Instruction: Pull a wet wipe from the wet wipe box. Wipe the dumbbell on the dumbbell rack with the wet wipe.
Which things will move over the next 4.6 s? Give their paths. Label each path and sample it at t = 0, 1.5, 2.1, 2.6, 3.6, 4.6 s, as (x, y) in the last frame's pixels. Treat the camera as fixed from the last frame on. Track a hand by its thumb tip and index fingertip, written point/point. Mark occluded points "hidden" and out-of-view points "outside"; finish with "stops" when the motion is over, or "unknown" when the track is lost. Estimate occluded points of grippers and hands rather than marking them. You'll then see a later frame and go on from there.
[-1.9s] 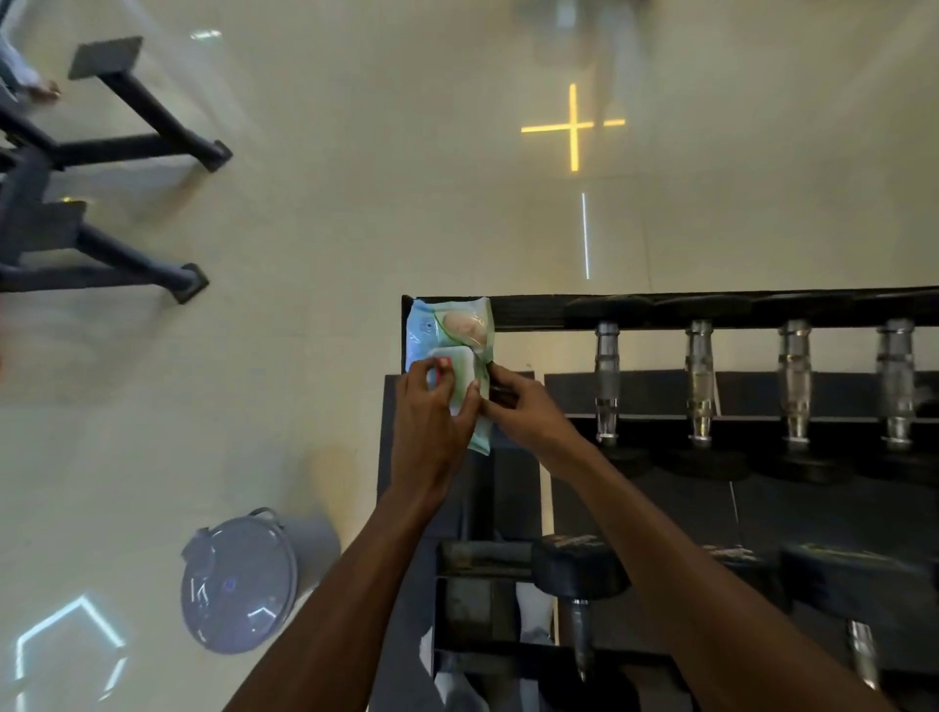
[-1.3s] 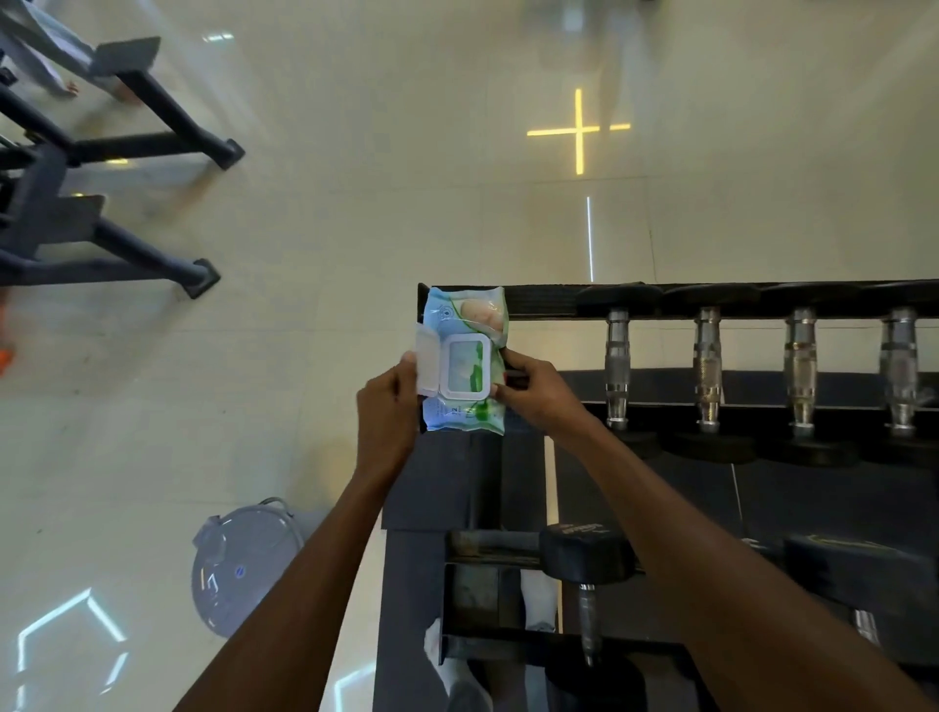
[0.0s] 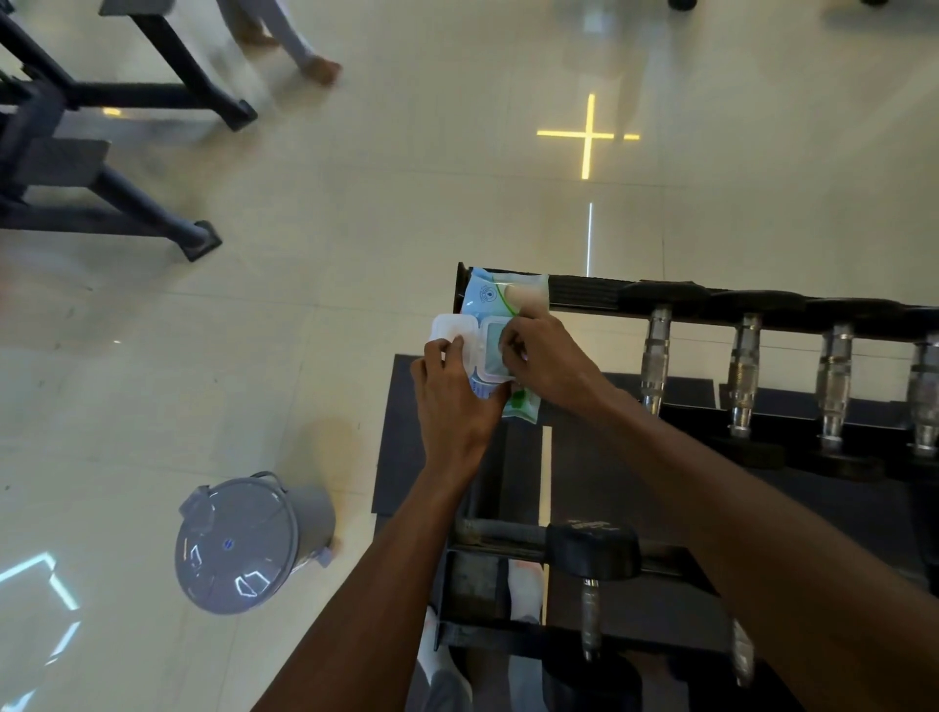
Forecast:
white wet wipe: hidden (526, 324) (598, 362) (588, 394) (653, 404) (641, 412)
left hand: (512, 377)/(456, 344) (522, 377)/(472, 343) (463, 360)/(404, 332) (500, 396)/(477, 358) (699, 454)/(648, 437) (693, 454)/(636, 431)
right hand: (503, 344)/(509, 348) (539, 321)/(541, 306) (617, 385)/(608, 357) (614, 389)/(617, 366) (678, 409)/(650, 399) (654, 428)/(644, 420)

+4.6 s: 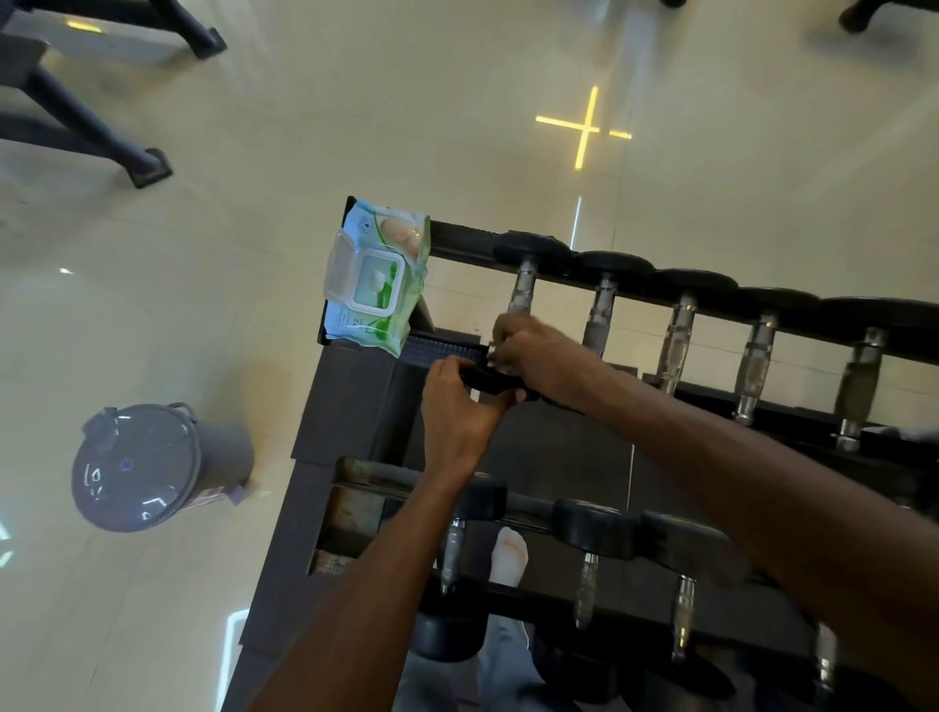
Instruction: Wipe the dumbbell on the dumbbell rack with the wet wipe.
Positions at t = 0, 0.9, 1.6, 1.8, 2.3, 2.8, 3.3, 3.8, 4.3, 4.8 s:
white wet wipe: (491, 354) (516, 295) (513, 318) (514, 288) (538, 279) (514, 268) (536, 282) (512, 283) (491, 348) (503, 307)
right hand: (500, 370)/(494, 362) (513, 322)/(500, 308) (520, 323)/(509, 314) (535, 305)/(513, 282) (542, 278)/(549, 275) (526, 305)/(513, 276) (545, 277)/(547, 273) (528, 296)/(516, 287) (508, 352)/(496, 346) (516, 313)/(511, 315)

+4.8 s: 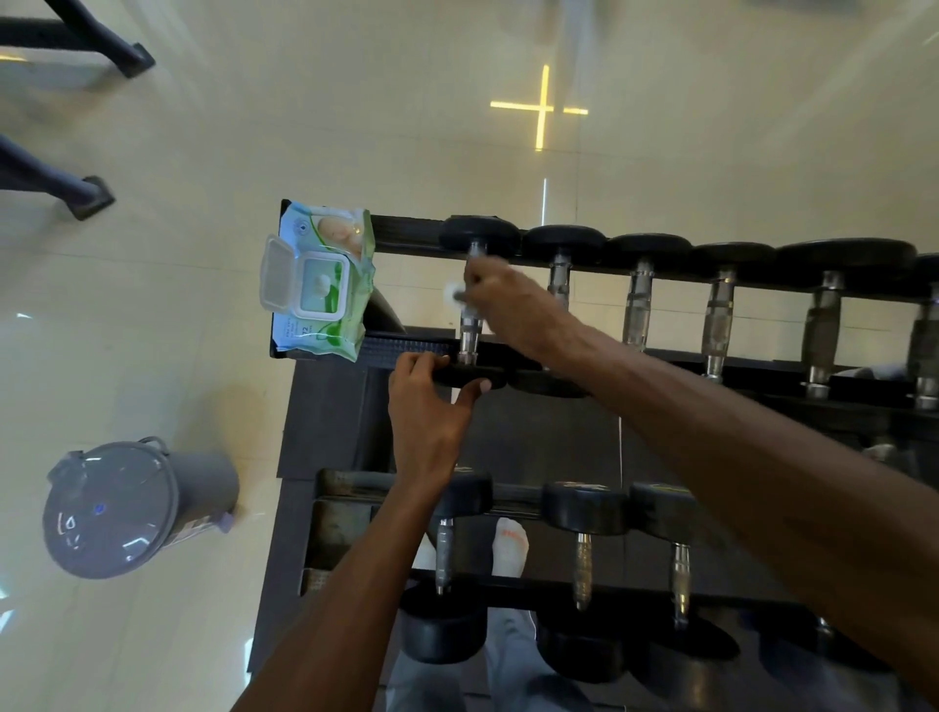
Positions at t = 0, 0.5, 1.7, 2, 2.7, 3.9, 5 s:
white wet wipe: (456, 295) (478, 295) (499, 322) (514, 306) (451, 349) (463, 354) (462, 333)
left hand: (490, 380)/(455, 365) (491, 379)/(456, 367) (501, 399)/(490, 361) (489, 376)/(501, 358) (480, 391)/(457, 364) (472, 391)/(452, 376) (471, 389)/(451, 373)
right hand: (470, 300)/(466, 302) (483, 288)/(474, 280) (508, 313)/(505, 305) (522, 292)/(516, 284) (467, 355)/(462, 346) (465, 360)/(470, 359) (478, 334)/(465, 330)

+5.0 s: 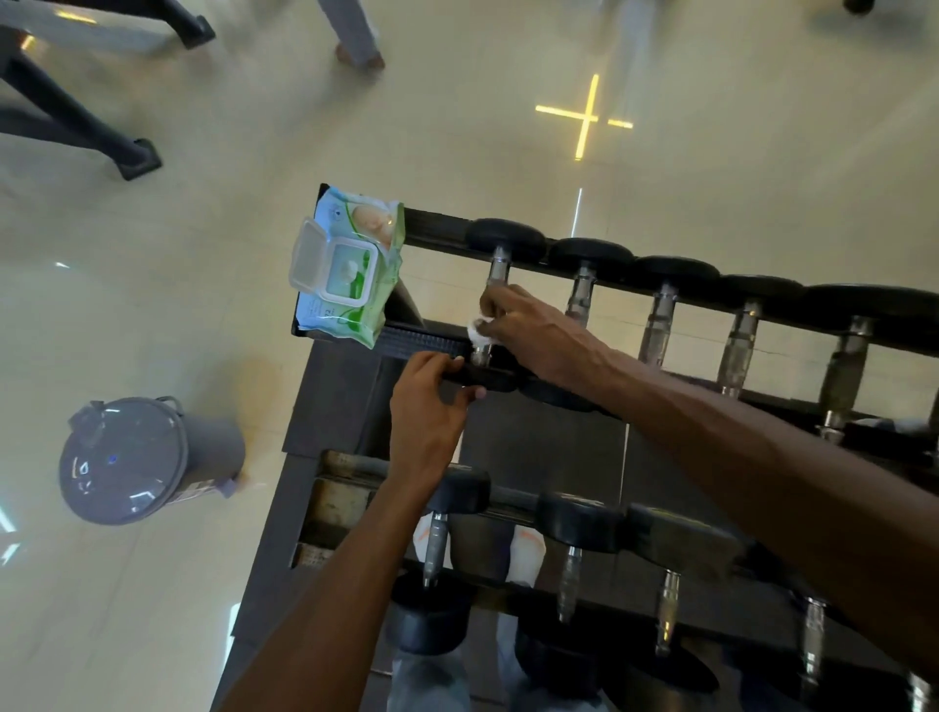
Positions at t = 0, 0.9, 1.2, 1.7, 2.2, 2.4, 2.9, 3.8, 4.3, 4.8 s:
white wet wipe: (478, 333) (488, 275) (492, 256) (506, 264) (484, 327) (465, 353) (504, 324) (553, 377) (566, 371) (575, 305)
left hand: (481, 389)/(463, 372) (483, 387)/(462, 370) (484, 388)/(465, 367) (484, 385)/(463, 368) (484, 387)/(463, 371) (484, 387)/(463, 372) (482, 390)/(465, 368) (564, 408)/(552, 390) stops
right hand: (494, 337)/(482, 331) (498, 286)/(492, 290) (505, 266)/(497, 273) (510, 271)/(513, 265) (494, 339)/(490, 335) (472, 362)/(472, 362) (522, 329)/(510, 323) (557, 395)/(561, 389) (580, 373)/(576, 376) (582, 314)/(578, 316)

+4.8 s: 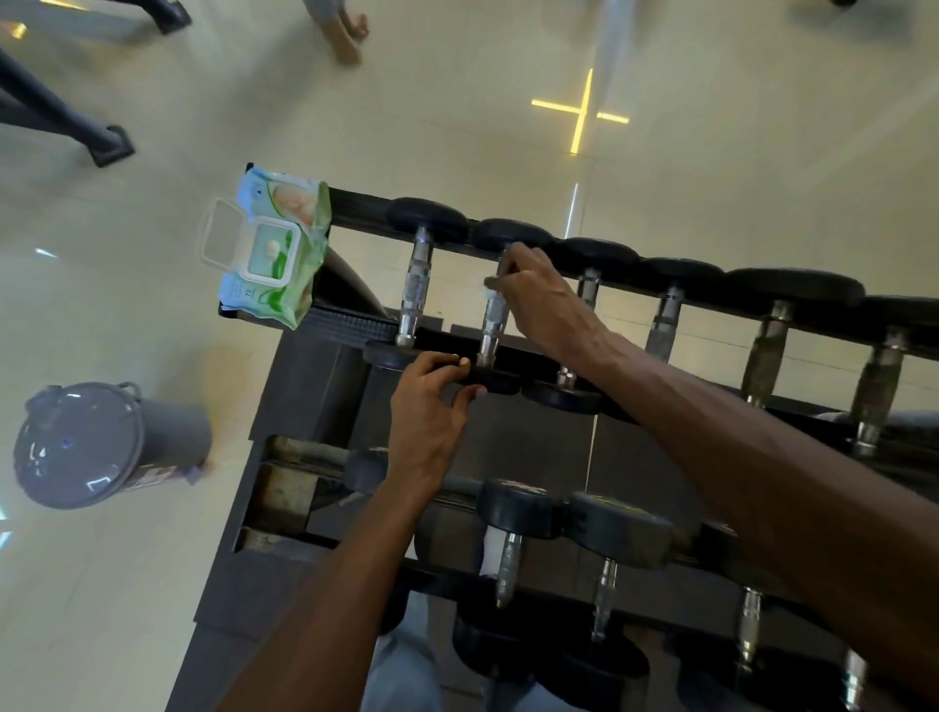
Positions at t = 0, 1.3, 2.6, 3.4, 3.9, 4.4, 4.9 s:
white wet wipe: (491, 286) (477, 354) (505, 261) (493, 253) (491, 284) (478, 355) (485, 353)
right hand: (496, 295)/(496, 297) (496, 358)/(481, 358) (521, 266)/(517, 260) (511, 285)/(500, 262) (491, 289)/(492, 291) (494, 358)/(486, 355) (502, 351)/(493, 348)

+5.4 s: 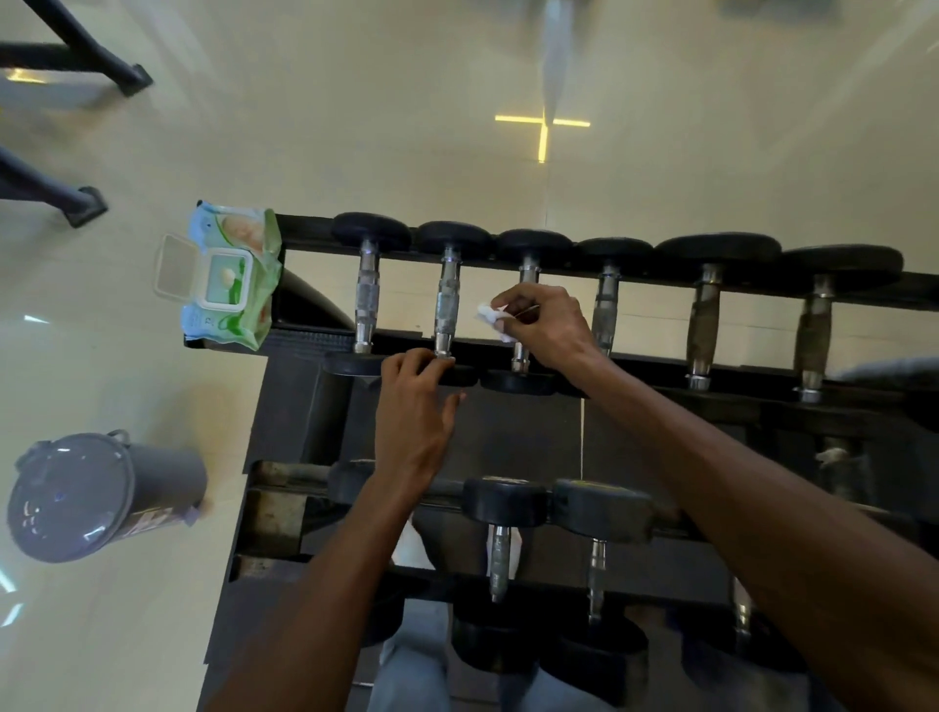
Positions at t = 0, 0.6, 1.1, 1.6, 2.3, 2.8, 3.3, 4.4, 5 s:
white wet wipe: (493, 317) (454, 311) (436, 300) (431, 325) (433, 284) (439, 256) (449, 261) (507, 311) (515, 364)
left hand: (459, 396)/(448, 359) (436, 391)/(448, 356) (442, 383)/(430, 359) (440, 382)/(427, 363) (439, 382)/(426, 366) (441, 382)/(427, 364) (438, 383)/(427, 366) (504, 389)/(488, 360) (532, 391)/(514, 379)
right hand: (497, 321)/(499, 303) (460, 308)/(455, 295) (440, 294)/(437, 293) (427, 329)/(430, 329) (439, 289)/(438, 292) (450, 258)/(449, 257) (455, 261)/(462, 256) (519, 309)/(511, 300) (521, 369)/(530, 378)

